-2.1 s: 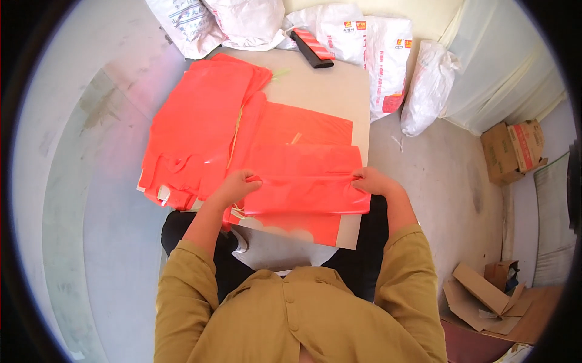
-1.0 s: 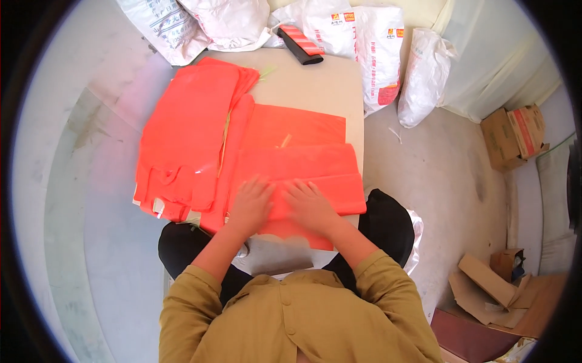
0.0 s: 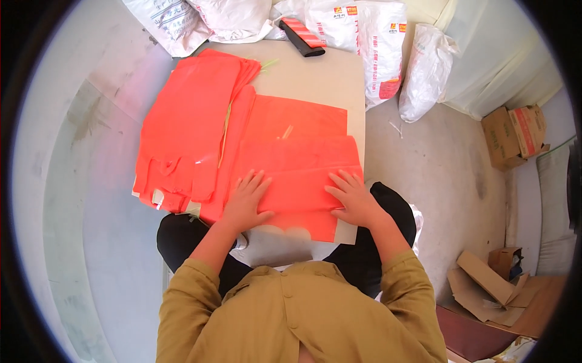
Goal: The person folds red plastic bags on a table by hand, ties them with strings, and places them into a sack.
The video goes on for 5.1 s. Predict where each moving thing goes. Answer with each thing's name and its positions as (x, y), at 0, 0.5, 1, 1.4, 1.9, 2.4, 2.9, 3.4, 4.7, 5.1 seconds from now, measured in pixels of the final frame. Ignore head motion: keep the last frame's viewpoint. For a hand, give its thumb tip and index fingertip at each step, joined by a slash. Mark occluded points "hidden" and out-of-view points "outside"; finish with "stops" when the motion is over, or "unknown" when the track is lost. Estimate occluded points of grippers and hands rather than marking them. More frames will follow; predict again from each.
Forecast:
folded bundle of red plastic bags: (298, 175) (297, 172) (302, 199) (305, 197) (305, 196) (304, 193) (302, 192) (314, 169) (299, 199) (303, 196)
left hand: (270, 211)/(270, 181) (252, 210)/(261, 188) (249, 193)/(247, 182) (282, 201)/(283, 176) (291, 216)/(294, 183) (270, 208)/(281, 186) (274, 198)/(280, 181) (297, 211)/(302, 203) (296, 250)/(297, 246) (298, 248)/(302, 239)
right hand: (336, 207)/(329, 184) (354, 201)/(345, 189) (359, 187)/(357, 187) (319, 196)/(320, 179) (306, 220)/(305, 190) (356, 210)/(347, 194) (372, 203)/(366, 197) (325, 188)/(322, 165) (290, 200)/(283, 178) (320, 217)/(327, 191)

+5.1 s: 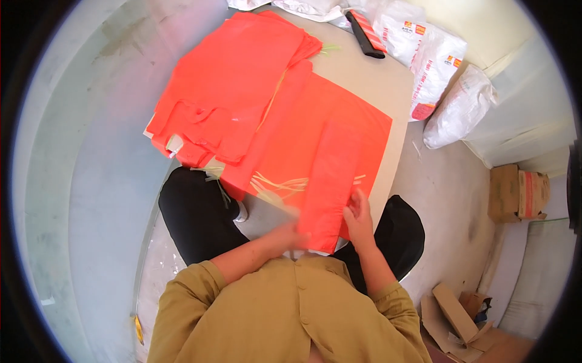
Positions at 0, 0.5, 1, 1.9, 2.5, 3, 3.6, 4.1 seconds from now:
folded bundle of red plastic bags: (330, 186) (341, 206) (354, 199) (369, 174) (390, 188) (394, 185) (399, 179) (415, 174)
yellow tying string: hidden hidden (314, 179) (314, 179) (332, 200) (351, 165) (365, 168) (369, 172)
bunch of yellow strings: (278, 184) (278, 184) (293, 186) (288, 132) stops
pale flat string: hidden hidden hidden (299, 145) (318, 141) stops
left hand: (311, 236)/(314, 228) (315, 233)/(320, 225) (283, 189)/(282, 182) (290, 195)/(288, 184) (326, 198)/(325, 200) (318, 180)/(326, 182) (335, 184)/(333, 181) (311, 173)/(313, 170)
right hand: (342, 211)/(355, 189) (341, 211)/(341, 197) (358, 210)/(347, 198) (362, 205)/(351, 193) (370, 202)/(357, 185) (339, 211)/(333, 188) (360, 177)/(348, 174) (373, 180)/(371, 173)

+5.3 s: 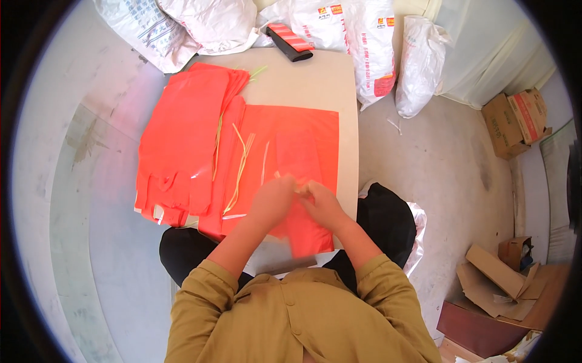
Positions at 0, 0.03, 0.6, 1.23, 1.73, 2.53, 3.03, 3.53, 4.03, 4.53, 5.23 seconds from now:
yellow tying string: (300, 189) (300, 188) (301, 191) (308, 193) (304, 193) (300, 194) (313, 190) (307, 190) (308, 190) (304, 192) (306, 194)
left hand: (292, 191)/(291, 186) (292, 190)/(291, 186) (298, 197)/(297, 194) (299, 192)/(299, 194) (288, 195)/(275, 195) (293, 194)/(285, 196) (307, 195)/(308, 183) (303, 191)/(301, 193) (302, 198)/(300, 197) (300, 196)/(300, 196) (293, 190)/(291, 189)
right hand: (302, 196)/(303, 192) (303, 197)/(303, 192) (311, 194)/(306, 186) (313, 196)/(311, 190) (325, 191)/(323, 185) (308, 193)/(311, 198) (310, 196)/(310, 196) (310, 198)/(309, 192) (310, 195)/(308, 192) (310, 196)/(308, 191) (315, 199)/(316, 191)

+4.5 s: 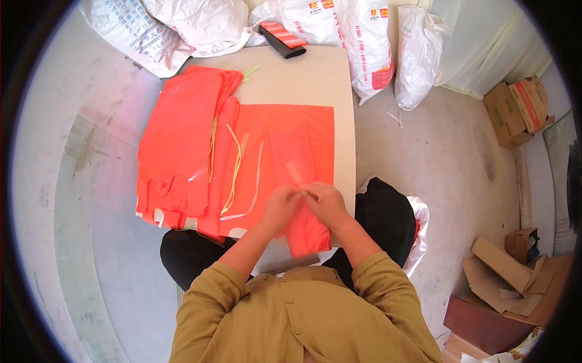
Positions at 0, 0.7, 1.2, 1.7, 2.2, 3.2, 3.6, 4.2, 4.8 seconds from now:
folded bundle of red plastic bags: (297, 181) (297, 181) (297, 192) (281, 203) (288, 207) (415, 190) (393, 260) (386, 254) (395, 239)
yellow tying string: (302, 191) (304, 192) (303, 191) (293, 198) (294, 205) (422, 179) (393, 262) (384, 258) hidden
left hand: (298, 195)/(298, 194) (290, 189)/(288, 188) (291, 209)/(286, 199) (283, 207)/(297, 202) (289, 235)/(283, 215) (316, 257)/(321, 226) (283, 247)/(290, 235) (277, 250)/(283, 245) (267, 250)/(272, 247)
right hand: (307, 194)/(305, 189) (313, 197)/(313, 188) (314, 198)/(325, 178) (294, 220)/(289, 212) (314, 203)/(315, 191) (423, 209)/(427, 179) (393, 270)/(396, 258) (380, 266)/(389, 259) (369, 268)/(376, 254)

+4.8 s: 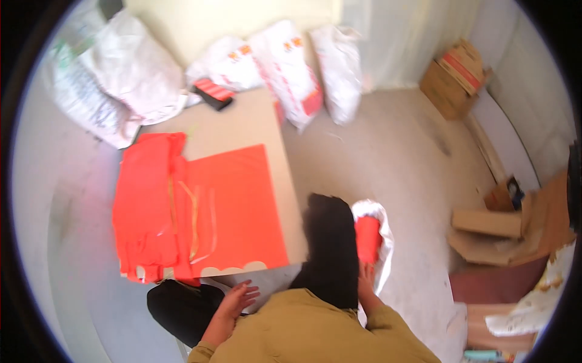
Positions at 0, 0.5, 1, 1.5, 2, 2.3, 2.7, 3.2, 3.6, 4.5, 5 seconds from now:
left hand: (244, 285)/(250, 282) (260, 278)/(263, 277) (273, 283)/(275, 278) (280, 286)/(283, 282) outside outside outside outside outside outside outside
right hand: (352, 278)/(354, 263) (351, 196)/(351, 184) (339, 204)/(342, 198) (345, 201)/(348, 196) (331, 201)/(334, 196) (338, 202)/(339, 196) (336, 203)/(337, 198) (337, 203)/(339, 197) stops

